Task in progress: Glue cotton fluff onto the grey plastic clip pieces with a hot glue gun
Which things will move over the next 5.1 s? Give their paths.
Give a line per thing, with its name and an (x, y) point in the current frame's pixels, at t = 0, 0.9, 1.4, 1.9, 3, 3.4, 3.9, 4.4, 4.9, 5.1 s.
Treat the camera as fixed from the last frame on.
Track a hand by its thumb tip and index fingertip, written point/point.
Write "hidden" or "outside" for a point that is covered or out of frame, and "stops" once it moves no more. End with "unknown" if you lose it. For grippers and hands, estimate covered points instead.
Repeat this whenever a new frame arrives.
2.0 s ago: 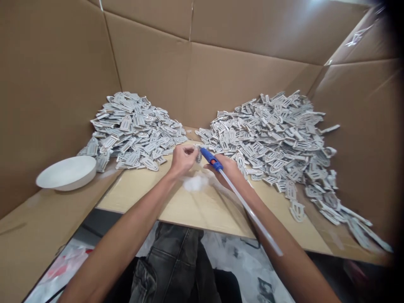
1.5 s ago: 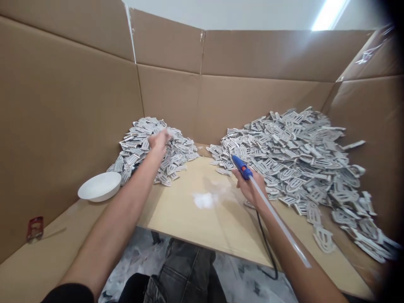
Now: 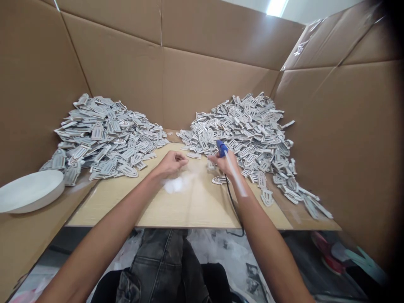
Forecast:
blue hot glue gun: (222, 149) (205, 152) (207, 150) (208, 149) (208, 149) (211, 148) (209, 149) stops
grey plastic clip piece: (212, 165) (189, 159) (182, 154) (187, 155) (186, 155) (185, 151) stops
left hand: (191, 162)/(187, 163) (197, 156)/(192, 159) (192, 157)/(185, 148) (194, 160)/(189, 149) (183, 150)/(178, 143) (183, 150)/(177, 142) (184, 149)/(179, 142) (180, 147)/(173, 140) (190, 155)/(182, 147) (193, 156)/(182, 146)
right hand: (210, 157)/(216, 159) (194, 159)/(196, 161) (198, 158)/(200, 159) (199, 156)/(201, 158) (197, 155)/(200, 159) (200, 152)/(202, 157) (198, 153)/(201, 157) (198, 152)/(200, 156) (197, 153)/(202, 160) (195, 155)/(200, 160)

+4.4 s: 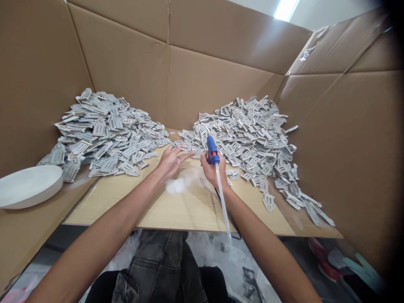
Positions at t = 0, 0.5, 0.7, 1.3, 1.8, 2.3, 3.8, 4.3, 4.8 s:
left hand: (183, 147)/(177, 140) (194, 156)/(185, 147) (196, 157)/(185, 146) (195, 155)/(183, 143) (198, 157)/(186, 145) (192, 155)/(189, 144) (201, 156)/(194, 157) (199, 156)/(191, 158) (201, 158)/(196, 157)

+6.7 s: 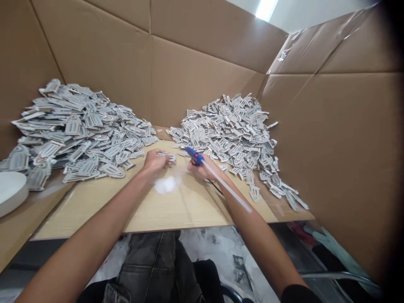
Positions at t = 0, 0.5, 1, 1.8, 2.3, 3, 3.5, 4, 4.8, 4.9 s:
blue hot glue gun: (194, 157) (201, 150) (202, 149) (203, 149) (202, 149) (204, 148) (196, 155) (196, 155) (189, 155) (196, 150)
grey plastic clip piece: (166, 157) (179, 158) (177, 159) (180, 156) (181, 155) (168, 145) (176, 154) (176, 153) (173, 151) (172, 151)
left hand: (173, 156)/(170, 153) (189, 159)/(185, 160) (188, 158)/(184, 161) (188, 159)/(186, 151) (185, 157)/(187, 150) (178, 147)/(174, 149) (183, 160)/(181, 156) (183, 160)/(183, 156) unknown
right hand: (189, 167)/(193, 167) (188, 157)/(193, 161) (190, 154)/(196, 157) (191, 154)/(194, 157) (189, 153)/(194, 157) (195, 148)/(192, 155) (190, 156)/(193, 170) (189, 156)/(194, 171) (183, 160)/(191, 163) (186, 155)/(194, 160)

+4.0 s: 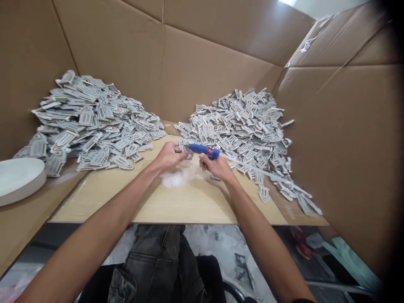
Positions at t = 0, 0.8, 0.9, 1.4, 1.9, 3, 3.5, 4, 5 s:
blue hot glue gun: (205, 151) (198, 150) (205, 145) (204, 151) (203, 151) (210, 146) (209, 147) (206, 149) (213, 145)
right hand: (198, 151)/(202, 167) (191, 155)/(199, 158) (195, 151)/(202, 156) (197, 153)/(201, 165) (195, 154)/(202, 166) (197, 148)/(199, 156) (195, 151)/(204, 158) (193, 154)/(203, 159) (201, 147)/(204, 155)

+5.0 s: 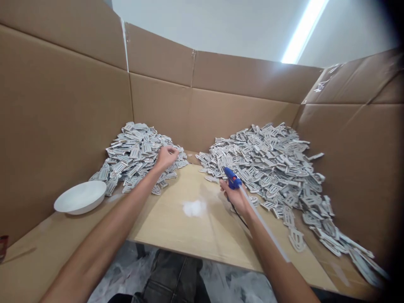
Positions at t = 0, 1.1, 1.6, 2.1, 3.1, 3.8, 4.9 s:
blue hot glue gun: (232, 178) (236, 187) (233, 183) (230, 180) (231, 180) (226, 181) (220, 185)
grey plastic clip piece: hidden (233, 198) (221, 186) (212, 183) (213, 183) (210, 183) (205, 178)
left hand: (180, 151)/(178, 151) (217, 192)/(211, 193) (223, 193)/(219, 192) (220, 190)/(219, 187) (223, 197)/(218, 183) (217, 181)/(212, 183) (213, 182)/(207, 176)
right hand: (220, 178)/(224, 186) (232, 199)/(238, 198) unknown

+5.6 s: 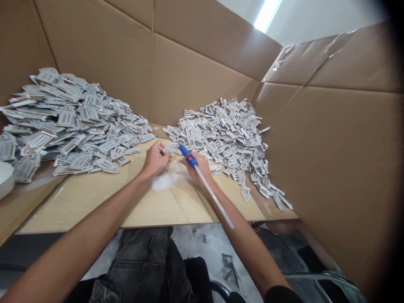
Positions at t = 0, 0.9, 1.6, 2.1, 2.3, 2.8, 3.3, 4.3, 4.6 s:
blue hot glue gun: (188, 156) (188, 157) (184, 159) (194, 153) (193, 154) (197, 153) (195, 153) (200, 151) (200, 155)
grey plastic clip piece: (171, 149) (172, 156) (172, 156) (177, 155) (177, 154) (180, 151) (178, 154) hidden hidden
left hand: (173, 153)/(167, 151) (174, 152)/(172, 157) (174, 152)/(170, 157) (180, 153)/(173, 154) (180, 152)/(173, 154) (155, 140)/(156, 142) (181, 158)/(176, 161) (163, 161)/(161, 158) (169, 177)/(167, 170)
right hand: (179, 159)/(187, 163) (180, 161)/(188, 168) (177, 162)/(185, 166) (184, 155)/(185, 160) (180, 159)/(188, 165) (183, 160)/(191, 162) (182, 158)/(189, 162) (192, 157)/(194, 158) (201, 162)/(200, 160)

